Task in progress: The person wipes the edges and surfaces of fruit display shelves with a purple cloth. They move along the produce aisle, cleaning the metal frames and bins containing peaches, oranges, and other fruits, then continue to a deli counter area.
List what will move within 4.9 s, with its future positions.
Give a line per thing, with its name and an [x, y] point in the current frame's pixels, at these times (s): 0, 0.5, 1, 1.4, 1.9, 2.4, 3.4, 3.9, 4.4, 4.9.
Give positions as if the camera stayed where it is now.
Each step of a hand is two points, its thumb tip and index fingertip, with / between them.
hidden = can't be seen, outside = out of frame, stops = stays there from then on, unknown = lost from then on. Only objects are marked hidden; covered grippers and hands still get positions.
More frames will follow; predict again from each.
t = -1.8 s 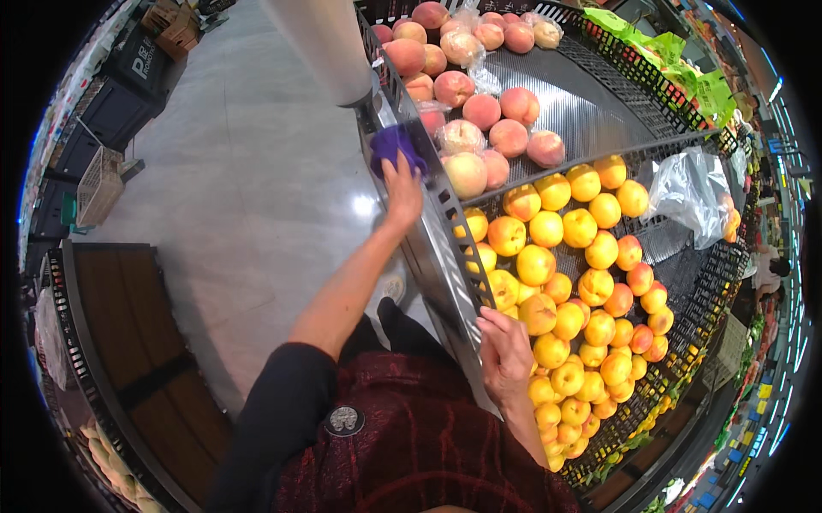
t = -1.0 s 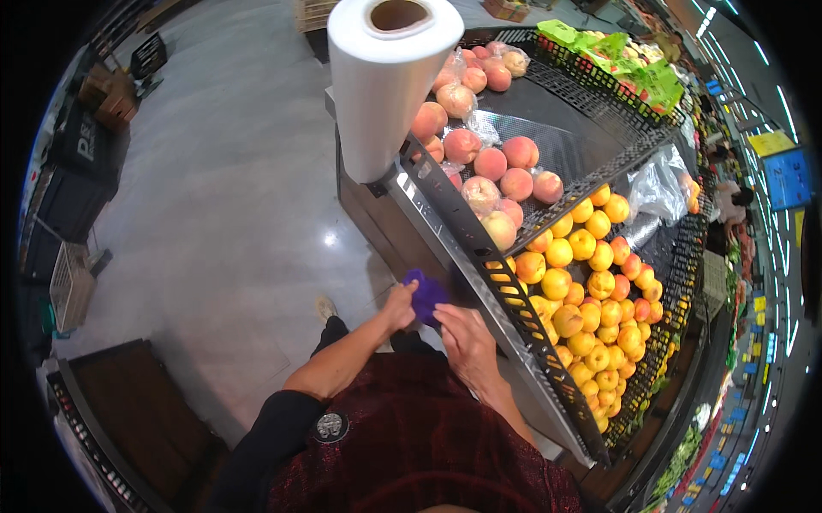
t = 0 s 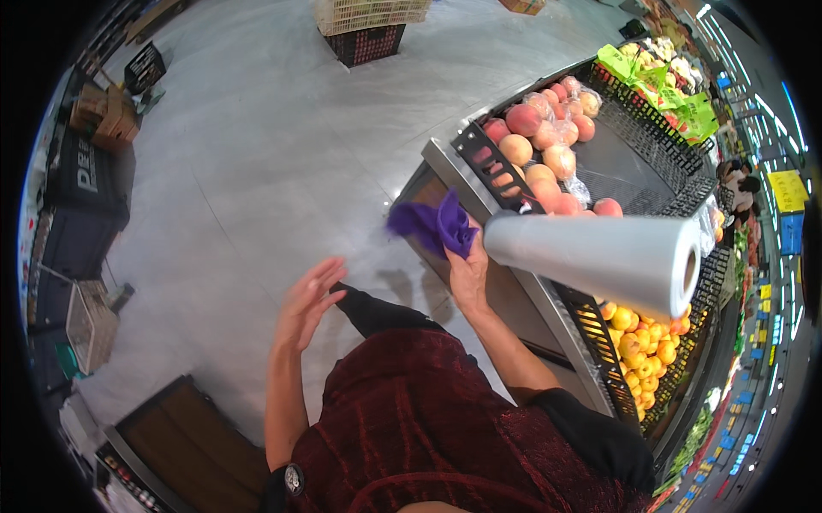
purple cloth: [437, 224] [432, 165] [397, 122] [475, 133] [490, 119] [503, 99] [511, 99] [504, 113] [489, 112] [483, 103]
left hand: [318, 283]/[336, 263] [269, 216]/[282, 219] [294, 137]/[302, 148] [294, 85]/[300, 96] [337, 62]/[340, 75] [424, 29]/[427, 38] outside outside outside outside
right hand: [446, 244]/[448, 220] [439, 184]/[449, 160] [421, 149]/[429, 116] [456, 140]/[476, 137] [472, 130]/[492, 125] [489, 110]/[507, 106] [497, 105]/[514, 104] [489, 110]/[507, 112] [465, 110]/[486, 113] [457, 109]/[481, 108]

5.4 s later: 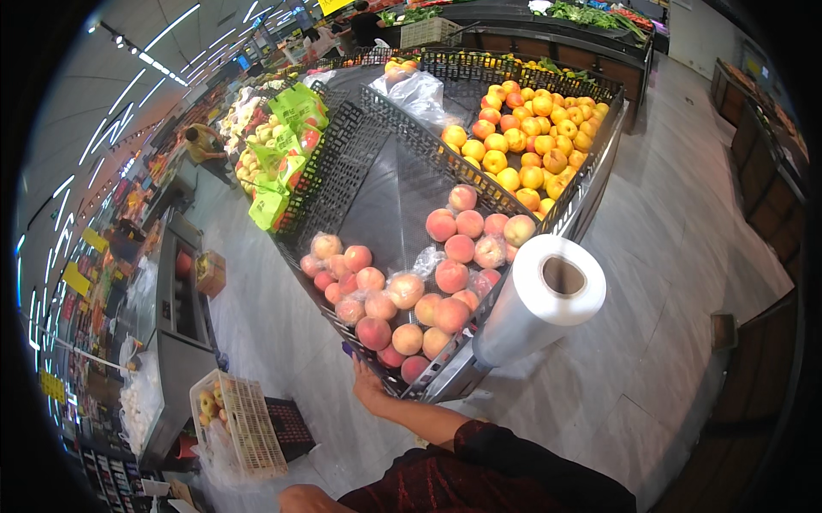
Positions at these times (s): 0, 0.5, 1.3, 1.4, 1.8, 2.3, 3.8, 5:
purple cloth: [351, 350] [350, 350] [366, 353] [362, 342] [352, 334] [320, 290] [292, 255] [314, 285]
left hand: outside outside [277, 484]/[304, 477] [267, 466]/[291, 460] [227, 416]/[246, 415] [238, 379]/[250, 378] [297, 244]/[296, 247] [310, 273]/[317, 275]
right hand: [365, 375]/[359, 353] [363, 377]/[358, 351] [366, 367]/[365, 350] [362, 357]/[360, 341] [362, 347]/[358, 332] [335, 305]/[332, 295] [328, 309]/[328, 293] [405, 328]/[418, 323]

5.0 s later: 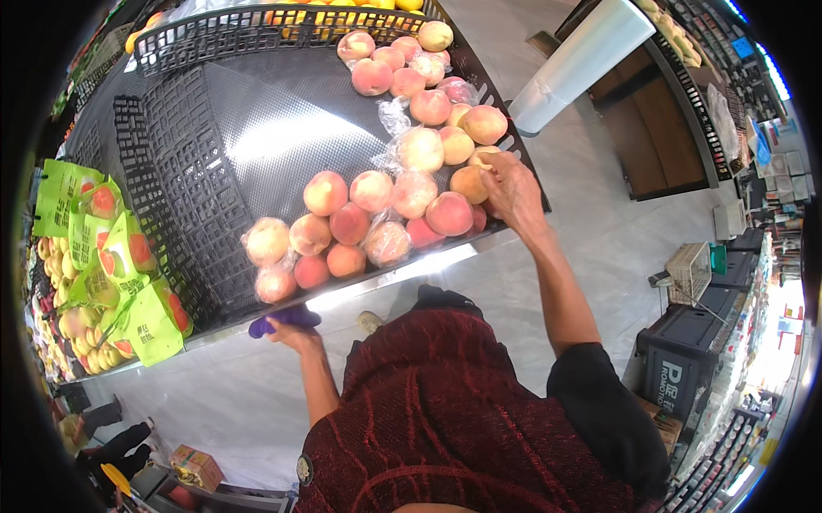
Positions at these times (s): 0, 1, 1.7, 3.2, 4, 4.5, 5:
purple cloth: [283, 321] [258, 337] [212, 350] [266, 325] [217, 344] [264, 333] [218, 346]
pale plastic-wrapped peach: [420, 150] [417, 151] [400, 129] [245, 201] [242, 291] stops
large orange-pink peach: [430, 106] [430, 106] hidden hidden [429, 106] [430, 104] [407, 109]
left hand: [265, 317]/[270, 311] [240, 317]/[239, 317] [193, 334]/[191, 333] [252, 322]/[251, 334] [204, 332]/[204, 330] [248, 323]/[247, 324] [202, 328]/[202, 325]
right hand: [478, 176]/[477, 162] [431, 162]/[410, 135] [412, 104]/[397, 115] [248, 222]/[253, 188] [431, 125]/[430, 97] [434, 116]/[439, 92] [425, 82]/[396, 103]

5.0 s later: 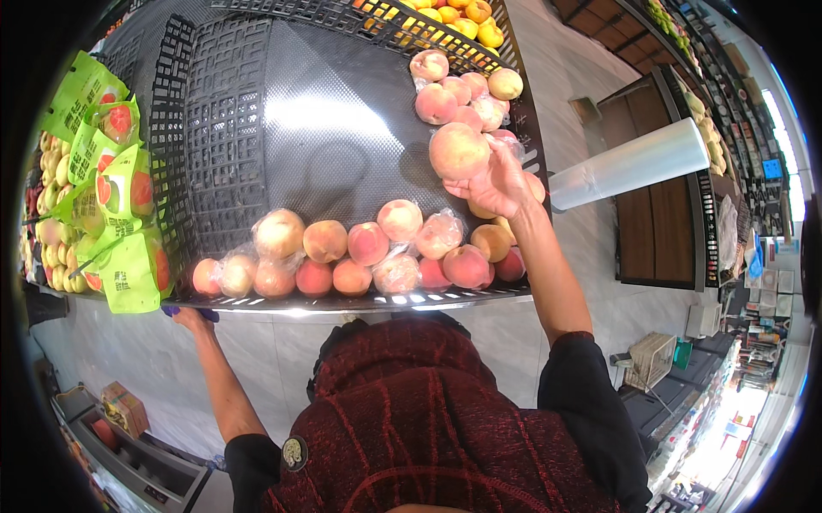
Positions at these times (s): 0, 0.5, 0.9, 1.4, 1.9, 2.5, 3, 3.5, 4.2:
purple cloth: [189, 312] [232, 311] [245, 316] [207, 311] [272, 314] [229, 314] [206, 313] [243, 316] [258, 315]
large orange-pink peach: [459, 151] [389, 146] [347, 204] stops
yellow peach with pink blush: [486, 199] [486, 199] [486, 199] [481, 200] [459, 175] [489, 154] [474, 143] [477, 158] [477, 158]
orange-red peach: [530, 189] [530, 189] [530, 189] [530, 189] [530, 189] [530, 189] [530, 189] [485, 198] [457, 187]
left hand: [178, 289]/[178, 285] [221, 302]/[221, 304] [235, 300]/[236, 297] [196, 296]/[203, 292] [263, 305]/[259, 305] [216, 293]/[214, 289] [190, 286]/[178, 291] [233, 291]/[214, 296] [258, 294]/[231, 300]
right hand: [487, 133]/[450, 142] [403, 131]/[396, 142] [433, 154]/[440, 131] [487, 205]/[481, 183] [471, 158]/[455, 170] [504, 133]/[474, 143] [481, 135]/[479, 139] [479, 208]/[483, 177] [477, 170]/[474, 179]

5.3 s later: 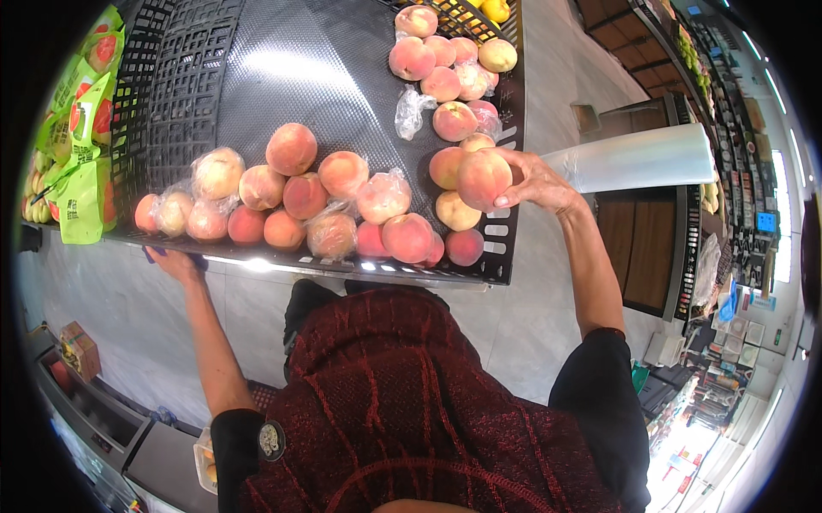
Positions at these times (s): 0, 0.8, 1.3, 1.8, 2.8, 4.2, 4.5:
purple cloth: [175, 256] [228, 258] [157, 242] [187, 249] [135, 235] [79, 218] [69, 217]
orange-red peach: [484, 178] [438, 167] [407, 186] hidden hidden hidden hidden
left hand: [167, 226]/[152, 227] [224, 247]/[203, 250] [149, 231]/[135, 237] [186, 248]/[173, 240] [130, 318]/[138, 302] [134, 336]/[139, 328] [115, 348]/[118, 340]
right hand: [498, 205]/[476, 159] [448, 189]/[451, 138] [419, 169]/[423, 160] [242, 284]/[214, 269] [152, 244]/[135, 234] [91, 229]/[84, 223] [79, 228]/[74, 222]

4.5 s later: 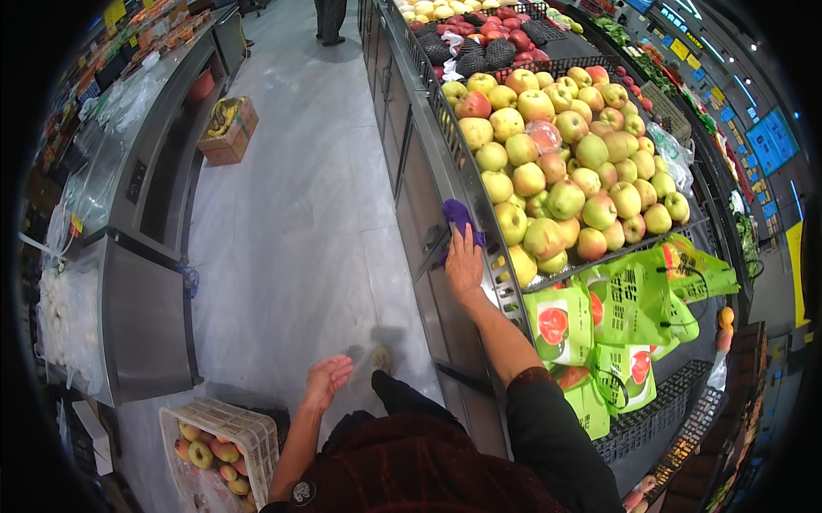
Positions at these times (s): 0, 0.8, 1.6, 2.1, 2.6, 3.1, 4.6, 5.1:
purple cloth: [461, 223] [297, 208] [230, 167] [204, 139] [236, 86] [218, 70] [194, 50] [182, 76]
left hand: [336, 361]/[343, 359] [289, 205]/[304, 206] [220, 167]/[230, 166] [194, 150]/[202, 148] [227, 99]/[238, 97] [217, 67]/[227, 65] [187, 50]/[190, 47] [189, 71]/[182, 76]
right hand: [453, 252]/[455, 234] [291, 194]/[297, 209] [223, 166]/[231, 170] [216, 128]/[213, 132] [236, 67]/[235, 69] [216, 59]/[217, 62] [274, 22]/[274, 26] [278, 12]/[280, 15]

